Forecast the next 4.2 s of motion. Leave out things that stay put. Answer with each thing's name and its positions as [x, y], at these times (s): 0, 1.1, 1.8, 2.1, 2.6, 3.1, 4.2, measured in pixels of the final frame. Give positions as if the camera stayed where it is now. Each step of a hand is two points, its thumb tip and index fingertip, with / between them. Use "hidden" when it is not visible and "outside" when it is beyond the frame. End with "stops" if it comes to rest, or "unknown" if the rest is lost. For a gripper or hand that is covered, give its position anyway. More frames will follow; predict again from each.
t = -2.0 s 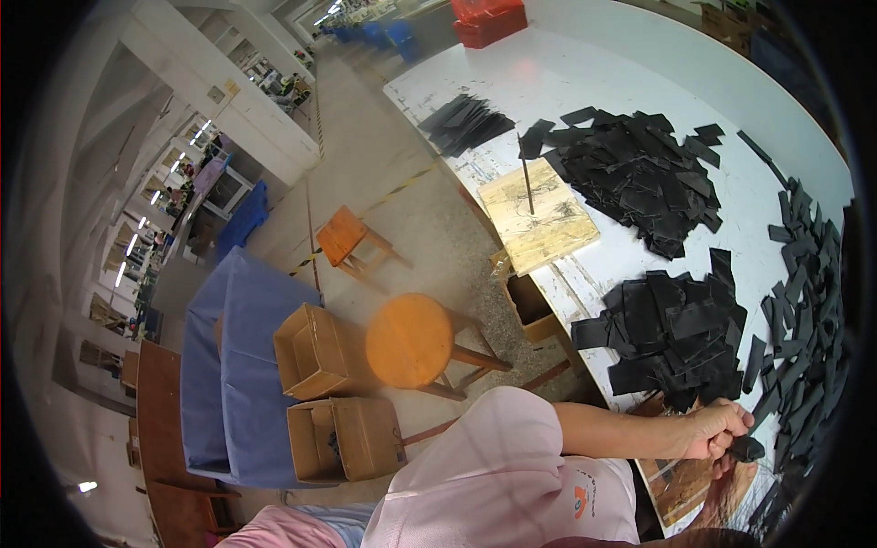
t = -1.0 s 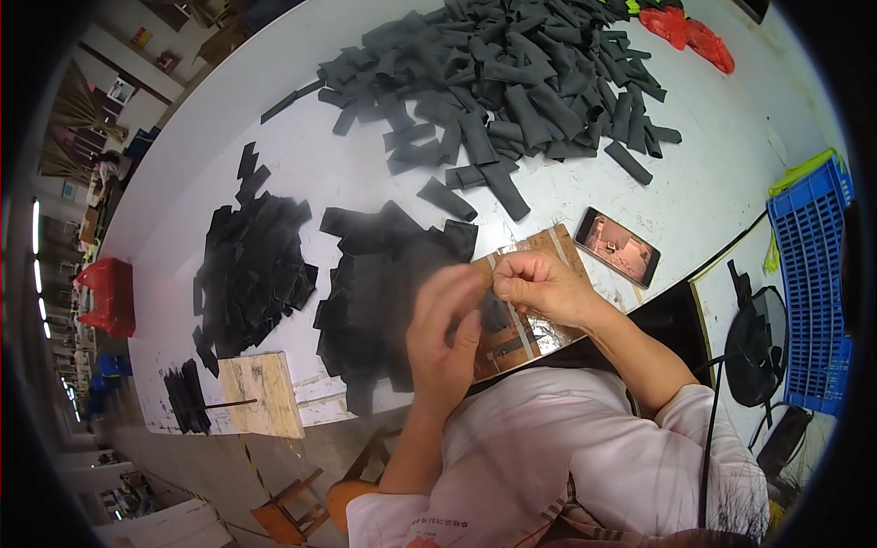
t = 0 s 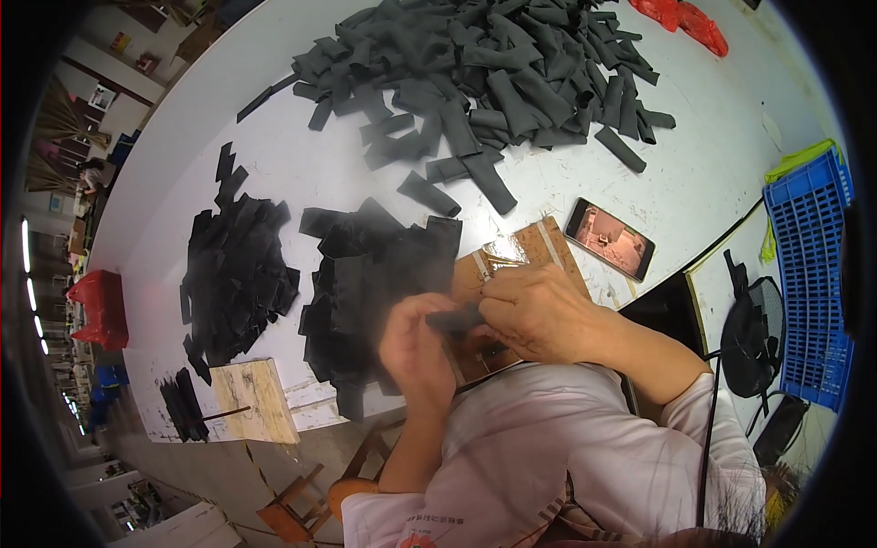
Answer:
dark gray fabric sleeve: [455, 319] [486, 329] [485, 321] [470, 321] [489, 323] [470, 328] [480, 321]
left hand: [431, 318]/[437, 315] [464, 322]/[463, 310] [469, 318]/[463, 318] [464, 321]/[461, 310] [501, 316]/[496, 305] [405, 340]/[422, 326] [461, 325]/[462, 316]
right hand: [492, 328]/[494, 317] [495, 326]/[504, 312] [499, 322]/[499, 309] [486, 330]/[493, 316] [494, 320]/[494, 313] [491, 328]/[495, 313] [510, 328]/[522, 324]

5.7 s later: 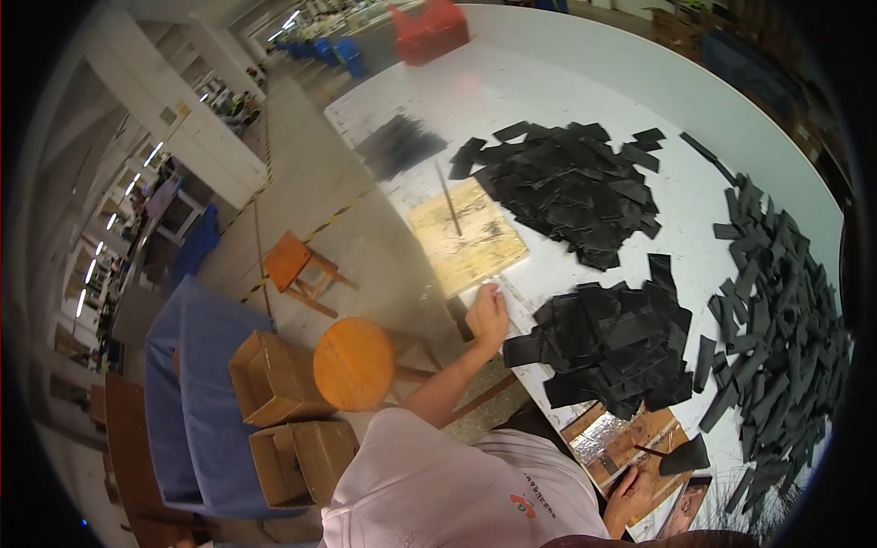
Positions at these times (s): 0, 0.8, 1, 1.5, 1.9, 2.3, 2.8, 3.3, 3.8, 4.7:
right hand: [635, 470]/[632, 480] [638, 468]/[637, 472] [636, 466]/[636, 472] [638, 464]/[637, 470] [640, 462]/[640, 468] [637, 463]/[638, 468] [641, 460]/[639, 469] [636, 464]/[648, 455] [641, 465]/[656, 453] [639, 463]/[655, 453]

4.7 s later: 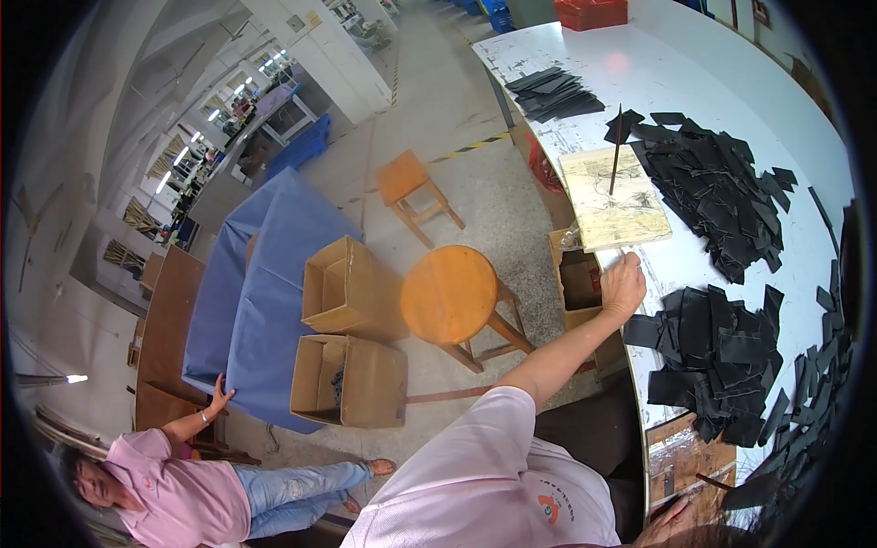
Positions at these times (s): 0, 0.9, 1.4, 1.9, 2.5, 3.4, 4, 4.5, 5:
dark gray fabric sleeve: [750, 493] [750, 493] [750, 493] [750, 493] [750, 493] [750, 493] [762, 474] hidden hidden
right hand: [680, 498]/[696, 494] [685, 495]/[692, 495] [687, 496]/[683, 501] [685, 498]/[682, 502] [685, 499]/[682, 506] [675, 497]/[668, 508] [751, 494]/[756, 493] [704, 510]/[687, 509] [670, 488]/[658, 489]

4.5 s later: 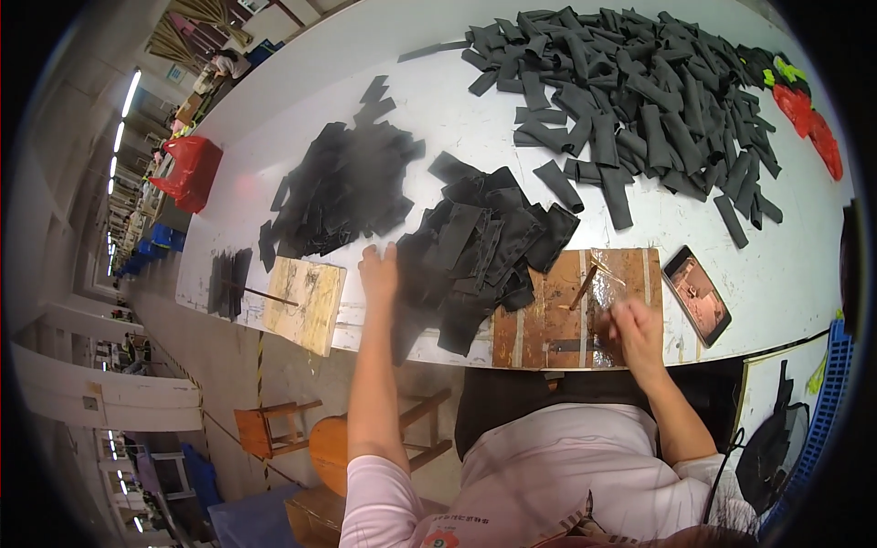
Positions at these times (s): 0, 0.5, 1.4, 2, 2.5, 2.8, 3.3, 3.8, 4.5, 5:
dark gray fabric sleeve: hidden [370, 254] [530, 383] [543, 393] [542, 401] [539, 414] [539, 357] [516, 366] [527, 376] [535, 407]
left hand: [390, 250]/[380, 253] [353, 270]/[353, 269] [510, 365]/[515, 353] [523, 375]/[531, 371] [527, 399]/[530, 391] [522, 404]/[524, 399] [527, 388]/[523, 384] [517, 391]/[512, 376] [516, 394]/[512, 372] [530, 430]/[522, 390]
right hand: [617, 303]/[609, 322] [559, 357]/[559, 366] [543, 383]/[552, 371] [551, 386]/[555, 377] [545, 404]/[545, 395] [544, 403]/[542, 390] [533, 396]/[535, 383] [535, 386]/[536, 378] [532, 384]/[533, 391] [545, 408]/[548, 404]

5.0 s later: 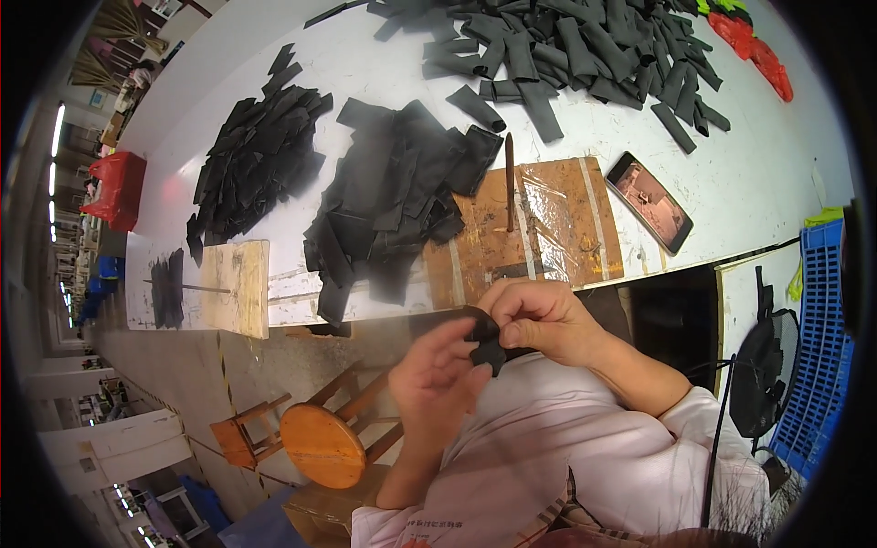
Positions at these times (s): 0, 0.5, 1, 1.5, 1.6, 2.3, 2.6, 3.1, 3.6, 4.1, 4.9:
dark gray fabric sleeve: [485, 342] [487, 318] [519, 365] [491, 170] [493, 177] [463, 176] [491, 191] [490, 180] [508, 175] [482, 185] [518, 173]
left hand: [487, 372]/[467, 325] [476, 326]/[469, 310] [497, 354]/[508, 328] [459, 160]/[472, 134] [469, 168]/[475, 143] [446, 186]/[461, 162] [471, 188]/[461, 160] [481, 184]/[483, 171] [528, 175]/[521, 158] [435, 167]/[450, 157] [489, 215]/[477, 207]
right hand: [498, 341]/[499, 335] [491, 321]/[502, 315] [527, 337]/[527, 334] [499, 149]/[510, 177] [503, 152]/[512, 180] [489, 169]/[497, 186] [502, 185]/[503, 199] [500, 203]/[517, 188] [519, 204]/[520, 203] [500, 211]/[515, 207] [549, 201]/[547, 204]

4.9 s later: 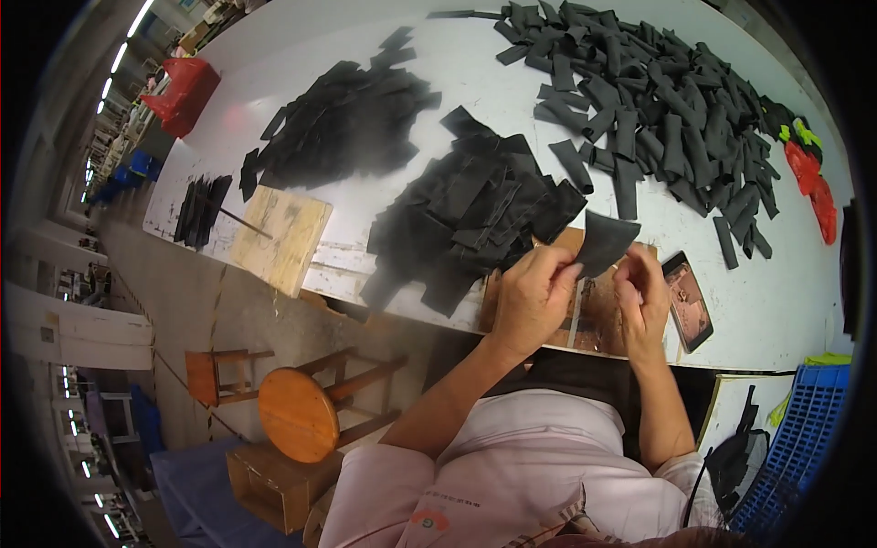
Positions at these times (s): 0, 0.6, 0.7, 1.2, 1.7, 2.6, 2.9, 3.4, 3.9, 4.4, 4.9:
dark gray fabric sleeve: hidden hidden hidden [408, 252] [531, 295] [505, 296] [521, 303] [531, 306] [552, 331] [555, 323] [595, 235]
left hand: [568, 268]/[560, 258] [406, 284]/[391, 249] [404, 280]/[393, 250] [397, 285]/[397, 272] [524, 333]/[518, 321] [522, 314]/[519, 303] [521, 317]/[518, 293] [517, 310]/[518, 296] [552, 348]/[557, 304] [547, 314]/[552, 298] [568, 218]/[593, 198]
right hand: [619, 275]/[615, 276] [647, 268]/[633, 266] [623, 291]/[611, 292] [540, 339]/[548, 326] [531, 342]/[542, 325] [540, 318]/[538, 308] [542, 312]/[543, 307] [540, 314]/[540, 317] [565, 316]/[563, 321] [569, 310]/[570, 314] [606, 217]/[604, 240]

